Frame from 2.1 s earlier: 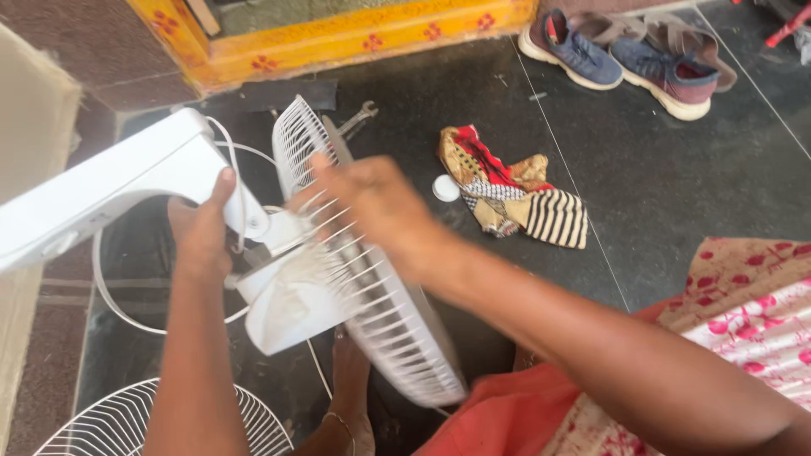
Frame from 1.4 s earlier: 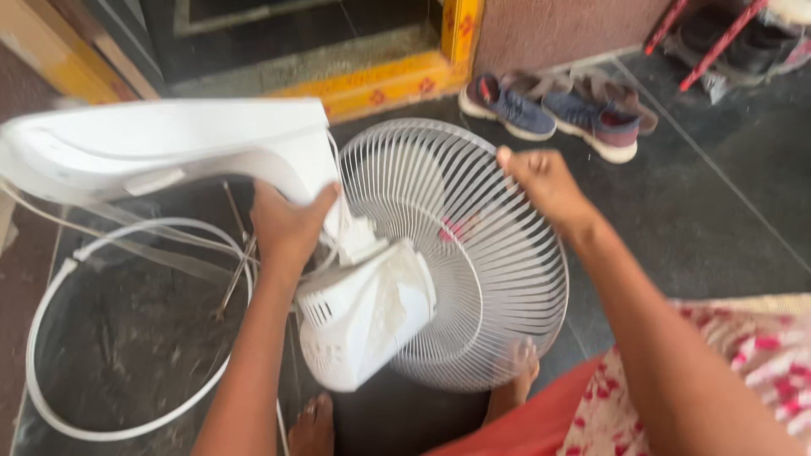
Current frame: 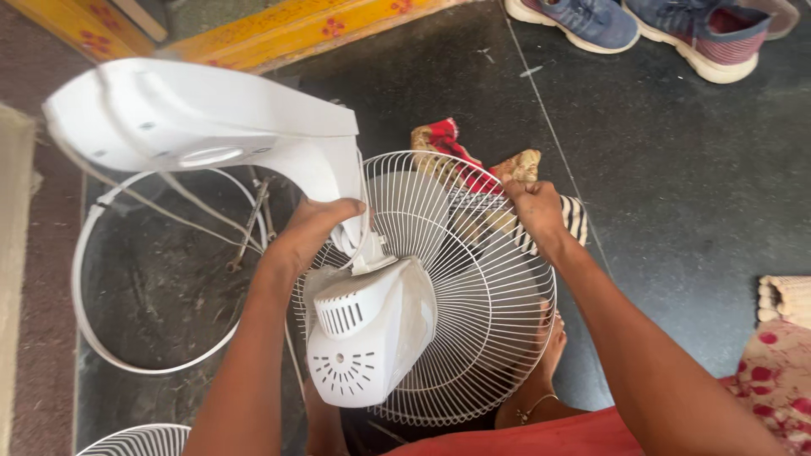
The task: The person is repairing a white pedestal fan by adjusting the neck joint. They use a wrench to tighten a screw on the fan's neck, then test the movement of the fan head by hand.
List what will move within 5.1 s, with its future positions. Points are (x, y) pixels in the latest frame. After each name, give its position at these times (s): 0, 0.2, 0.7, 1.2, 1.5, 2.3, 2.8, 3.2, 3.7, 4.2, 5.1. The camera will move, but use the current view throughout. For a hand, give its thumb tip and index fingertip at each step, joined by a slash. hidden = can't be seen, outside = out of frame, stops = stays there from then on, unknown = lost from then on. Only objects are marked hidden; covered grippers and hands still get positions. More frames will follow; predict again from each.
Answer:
white fan with wire grille: (361, 253) (369, 255) (392, 252) (394, 260) (392, 262) (392, 264) (393, 264) (390, 264) (396, 260) (391, 265) (377, 257)
left hand: (358, 206)/(363, 207) (372, 210)/(377, 212) (392, 211)/(395, 215) (394, 209)/(396, 218) (394, 207)/(395, 217) (407, 205)/(397, 206) (405, 208)/(396, 207) (401, 213)/(393, 205) (402, 210)/(403, 219) (399, 214)/(402, 221) (388, 207)/(389, 189)
right hand: (505, 179)/(509, 206) (524, 192)/(522, 188) (442, 220)/(434, 209) (411, 238)/(406, 235) (408, 235)/(403, 234) (409, 244)/(406, 242) (411, 229)/(411, 241) (411, 247)/(407, 241) (408, 237)/(410, 234) (406, 244)/(404, 236) (393, 243)/(388, 236)

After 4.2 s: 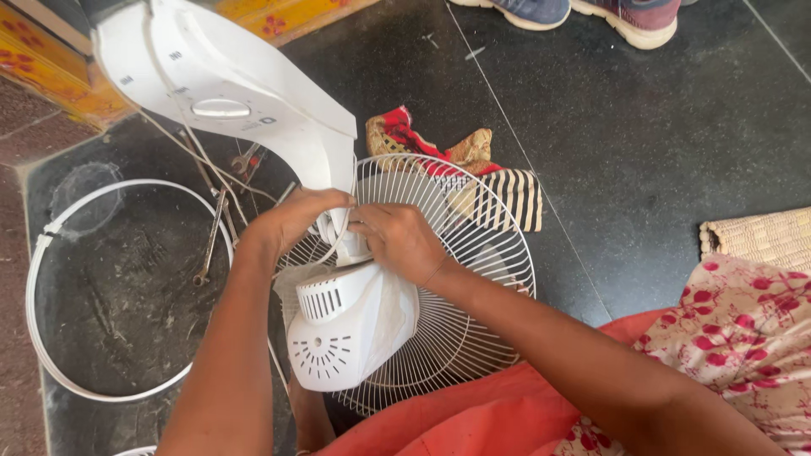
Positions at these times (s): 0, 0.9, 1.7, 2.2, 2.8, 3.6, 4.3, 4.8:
white fan with wire grille: (348, 251) (335, 246) (345, 239) (347, 236) (350, 232) (351, 227) (357, 231) (361, 229)
left hand: (350, 199)/(356, 207) (339, 194)/(340, 178) (346, 191)/(325, 158) (352, 187)/(321, 154) (361, 178)/(333, 145) (355, 179)/(334, 173) (359, 180)/(338, 173) (362, 179)/(344, 179)
right hand: (358, 226)/(355, 218) (348, 228)/(342, 222) (352, 203)/(355, 216) (355, 212)/(352, 210) (359, 196)/(367, 219) (364, 199)/(362, 208) (370, 185)/(374, 202) (454, 187)/(490, 168)

